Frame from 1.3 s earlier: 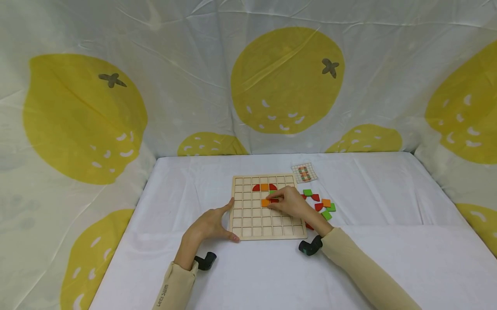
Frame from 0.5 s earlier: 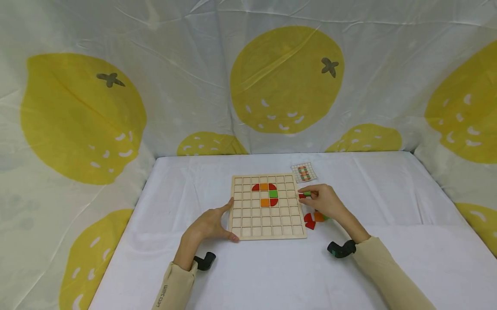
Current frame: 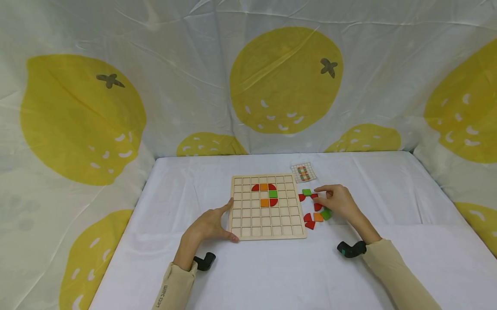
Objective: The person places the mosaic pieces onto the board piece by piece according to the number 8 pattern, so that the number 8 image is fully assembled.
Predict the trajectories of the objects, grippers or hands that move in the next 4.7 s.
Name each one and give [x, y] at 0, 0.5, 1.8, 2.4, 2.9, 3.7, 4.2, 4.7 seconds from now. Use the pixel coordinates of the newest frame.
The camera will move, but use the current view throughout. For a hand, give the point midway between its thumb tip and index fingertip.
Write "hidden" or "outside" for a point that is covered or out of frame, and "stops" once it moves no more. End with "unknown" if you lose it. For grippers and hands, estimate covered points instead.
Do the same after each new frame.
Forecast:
red quarter-circle tile: [315, 196] [315, 197] [311, 200] [273, 204] [260, 204] [255, 203] stops
right hand: [309, 197] [311, 200] [309, 203] [270, 205] [256, 205] [252, 204] [251, 204] [259, 200]

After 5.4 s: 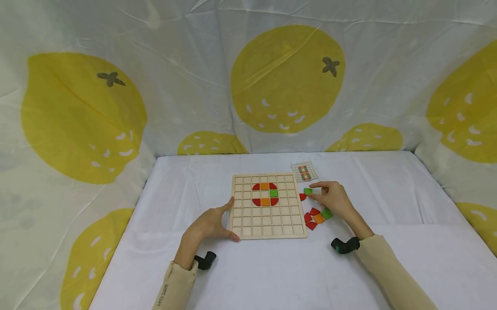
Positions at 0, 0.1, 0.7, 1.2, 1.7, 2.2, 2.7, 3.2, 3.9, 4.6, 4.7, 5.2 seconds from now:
green square tile: [308, 191] [308, 191] [304, 192] [294, 193] [274, 193] [260, 193] [259, 195] stops
right hand: [304, 193] [306, 193] [303, 194] [291, 194] [271, 194] [257, 194] [255, 194] [252, 194] [255, 193] [294, 196] [297, 197] [299, 199]

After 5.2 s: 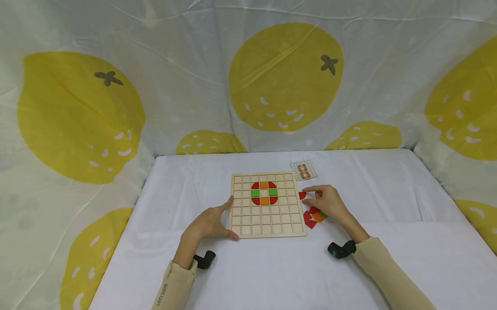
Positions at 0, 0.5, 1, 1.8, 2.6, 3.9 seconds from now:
red quarter-circle tile: [302, 195] [303, 196] [304, 199] [306, 200] [306, 199] [278, 208]
right hand: [298, 197] [298, 199] [297, 202] [301, 202] [303, 202] [273, 210]

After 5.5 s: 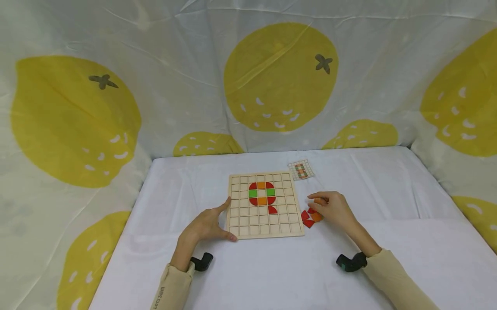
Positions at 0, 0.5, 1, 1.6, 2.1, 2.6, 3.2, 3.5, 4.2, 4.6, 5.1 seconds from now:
orange square tile: [318, 200] [319, 199] [314, 199] [295, 200] [268, 208] [266, 210] stops
right hand: [304, 203] [317, 201] [313, 202] [294, 202] [266, 208] [262, 211] [260, 211] [259, 211] [259, 213] [276, 208] [316, 203]

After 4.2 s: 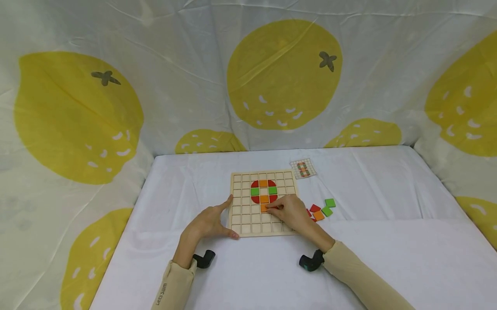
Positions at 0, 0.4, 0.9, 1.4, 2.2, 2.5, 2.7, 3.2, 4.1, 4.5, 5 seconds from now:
green square tile: [330, 202] [330, 202] [330, 202] [329, 203] [326, 204] [326, 203] [326, 203] [327, 202] [284, 215] [279, 217] [278, 217]
right hand: [261, 211] [278, 206] [318, 202] [330, 203] [326, 203] [324, 205] [323, 206] [324, 205] [279, 218] [275, 219] [275, 219]

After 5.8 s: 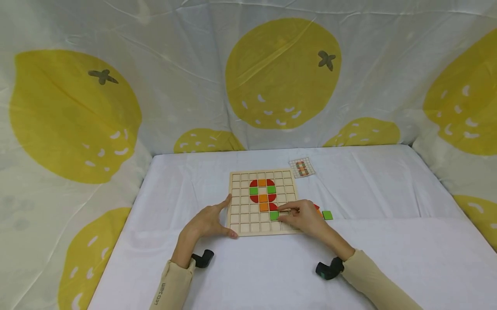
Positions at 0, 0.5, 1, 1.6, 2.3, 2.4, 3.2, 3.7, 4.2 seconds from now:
red quarter-circle tile: [317, 207] [317, 207] [314, 207] [313, 205] [311, 202] [312, 202] [311, 203] [304, 207] [283, 220]
right hand: [273, 216] [304, 212] [312, 211] [307, 208] [305, 204] [305, 204] [307, 205] [299, 209] [278, 222]

